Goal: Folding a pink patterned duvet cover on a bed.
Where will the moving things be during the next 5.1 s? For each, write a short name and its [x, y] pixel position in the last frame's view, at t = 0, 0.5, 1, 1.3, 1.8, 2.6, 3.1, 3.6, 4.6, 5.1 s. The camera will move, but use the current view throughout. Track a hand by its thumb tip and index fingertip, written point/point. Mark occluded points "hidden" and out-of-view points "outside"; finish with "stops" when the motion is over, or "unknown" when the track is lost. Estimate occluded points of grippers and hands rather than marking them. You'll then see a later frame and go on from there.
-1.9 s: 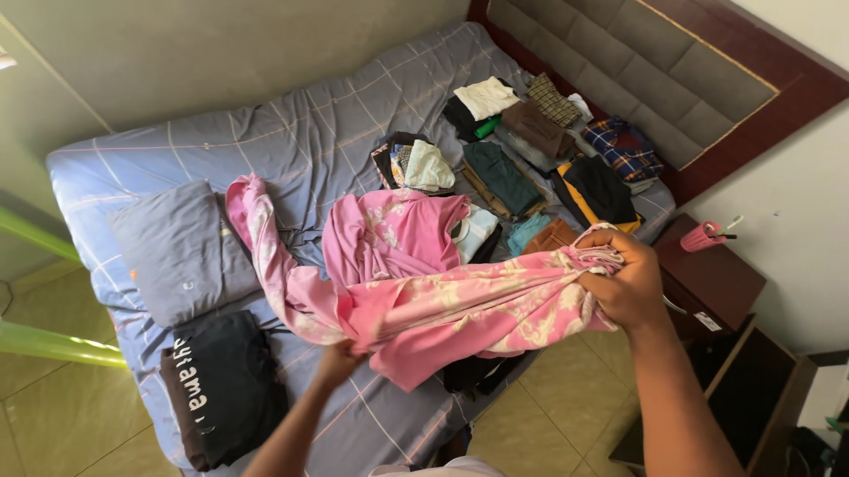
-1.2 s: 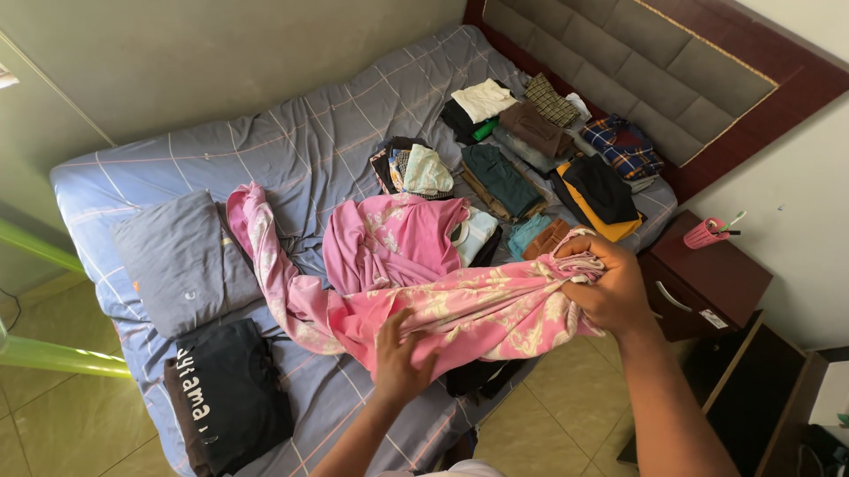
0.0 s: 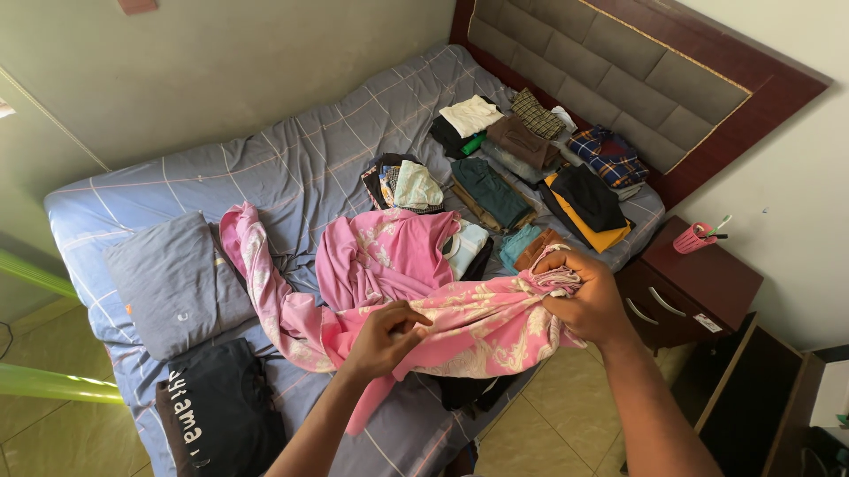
pink patterned duvet cover: [438, 329] [449, 331] [439, 332] [433, 328] [425, 316] [436, 346] [435, 335] [425, 335] [418, 337] [448, 327]
left hand: [416, 335]/[424, 320] [446, 330]/[455, 305] [427, 324]/[418, 310] [413, 308]/[401, 301] [410, 253]/[401, 265] [469, 301]/[469, 296] [433, 327]/[437, 307] [419, 351]/[412, 338] [368, 330]/[378, 323] [425, 347]/[435, 347]
right hand: [548, 296]/[540, 278] [554, 303]/[549, 289] [546, 287]/[543, 272] [551, 286]/[544, 268] [528, 263]/[527, 238] [462, 312]/[469, 273] [493, 302]/[491, 280] [501, 311]/[498, 290] [499, 312]/[500, 289] [492, 300]/[496, 278]

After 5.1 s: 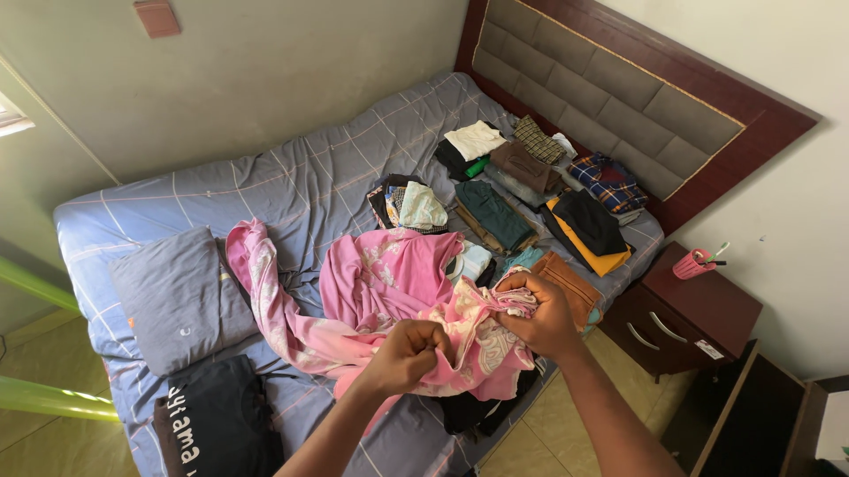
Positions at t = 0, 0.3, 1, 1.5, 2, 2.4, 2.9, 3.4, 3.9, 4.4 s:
pink patterned duvet cover: [454, 342] [449, 361] [442, 360] [423, 348] [425, 348] [428, 347] [422, 348] stops
left hand: [431, 361]/[441, 361] [451, 315]/[455, 319] [458, 321]/[469, 309] [374, 325]/[377, 311] [394, 346]/[416, 328] [393, 357]/[398, 344] [381, 351]/[378, 356] [369, 361]/[378, 340] [367, 414]/[351, 397] [391, 410]/[396, 388]
right hand: [497, 315]/[502, 294] [479, 326]/[487, 303] [480, 332]/[477, 298] [496, 318]/[488, 291] [492, 320]/[485, 296] [495, 321]/[489, 297] [505, 314]/[497, 289] [507, 311]/[501, 288] [506, 308]/[500, 284] [509, 305]/[503, 281]

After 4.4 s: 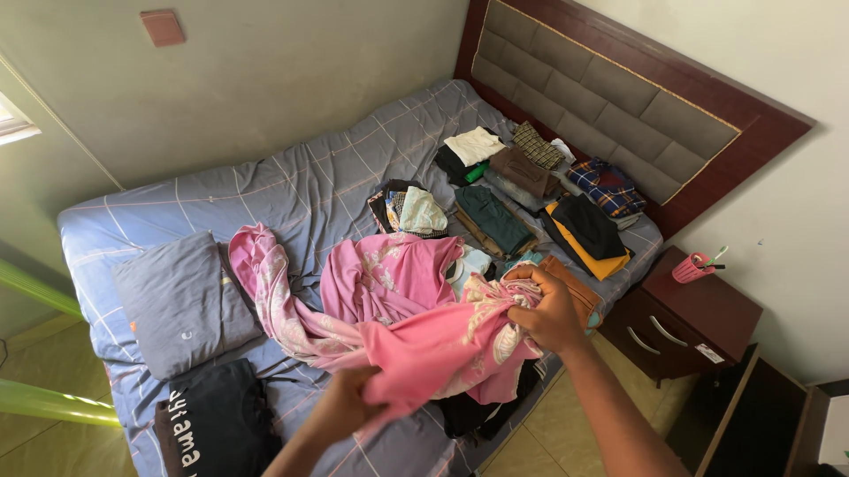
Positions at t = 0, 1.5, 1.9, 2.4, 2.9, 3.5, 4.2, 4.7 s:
pink patterned duvet cover: [424, 347] [420, 345] [423, 344] [419, 339] [437, 318] [418, 314] [443, 317] [454, 328]
left hand: [395, 411]/[399, 389] [420, 409]/[418, 411] [405, 374]/[404, 372] [336, 321]/[335, 314] [336, 252]/[326, 246] [465, 278]/[462, 273] [438, 288]/[417, 268] [448, 295]/[431, 268]
right hand: [513, 308]/[508, 284] [512, 301]/[508, 278] [506, 303]/[501, 279] [508, 297]/[505, 273] [511, 279]/[506, 256] [463, 257]/[463, 242] [462, 266]/[452, 251] [470, 288]/[460, 285]

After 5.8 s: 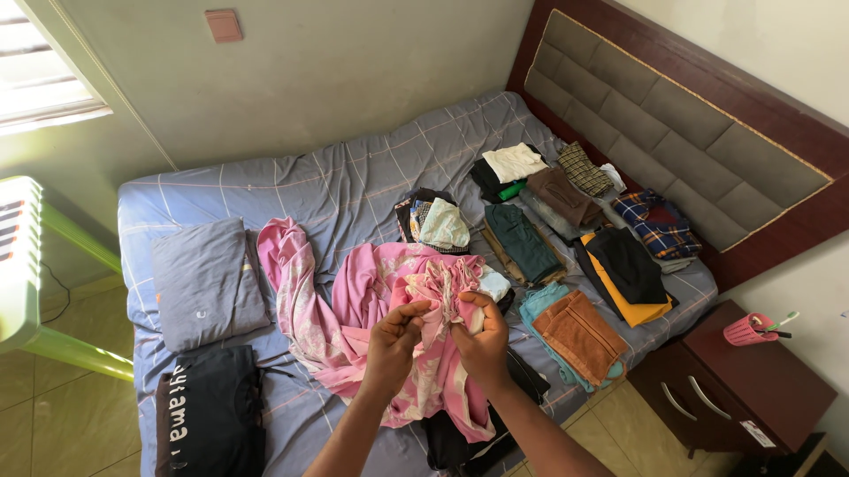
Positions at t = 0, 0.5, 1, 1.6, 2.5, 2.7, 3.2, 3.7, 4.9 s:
pink patterned duvet cover: [424, 358] [423, 359] [430, 362] [420, 369] [416, 374] [416, 377] [425, 387] [422, 384] [362, 353]
left hand: [421, 320]/[429, 305] [412, 321]/[417, 312] [435, 337]/[426, 308] [417, 319]/[408, 314] [419, 330]/[416, 332] [425, 333]/[427, 320] [420, 366]/[421, 342] [389, 362]/[383, 347] [329, 311]/[317, 294]
right hand: [454, 322]/[460, 298] [453, 319]/[460, 296] [444, 323]/[452, 299] [434, 329]/[429, 323] [438, 364]/[426, 368] [446, 364]/[432, 367] [435, 383]/[410, 367] [472, 340]/[468, 335] [386, 377]/[398, 371]

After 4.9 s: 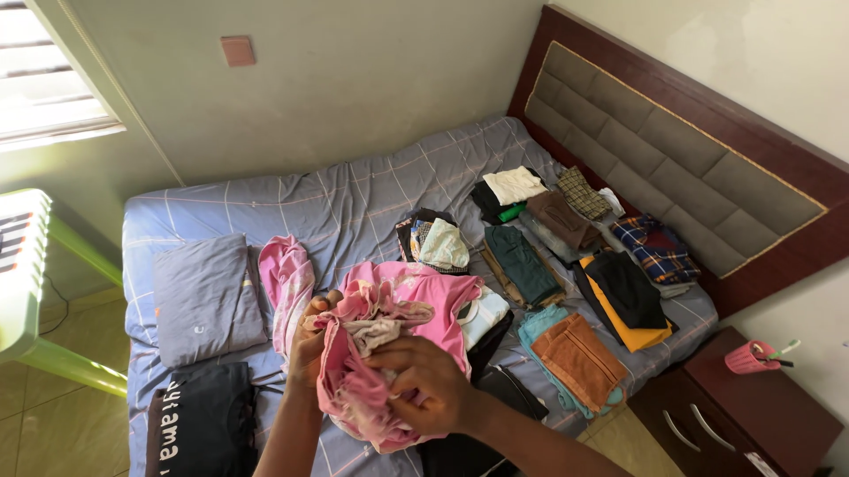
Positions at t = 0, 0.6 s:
pink patterned duvet cover: [365, 368] [383, 375]
right hand: [388, 393]/[400, 387] [406, 334]/[413, 326]

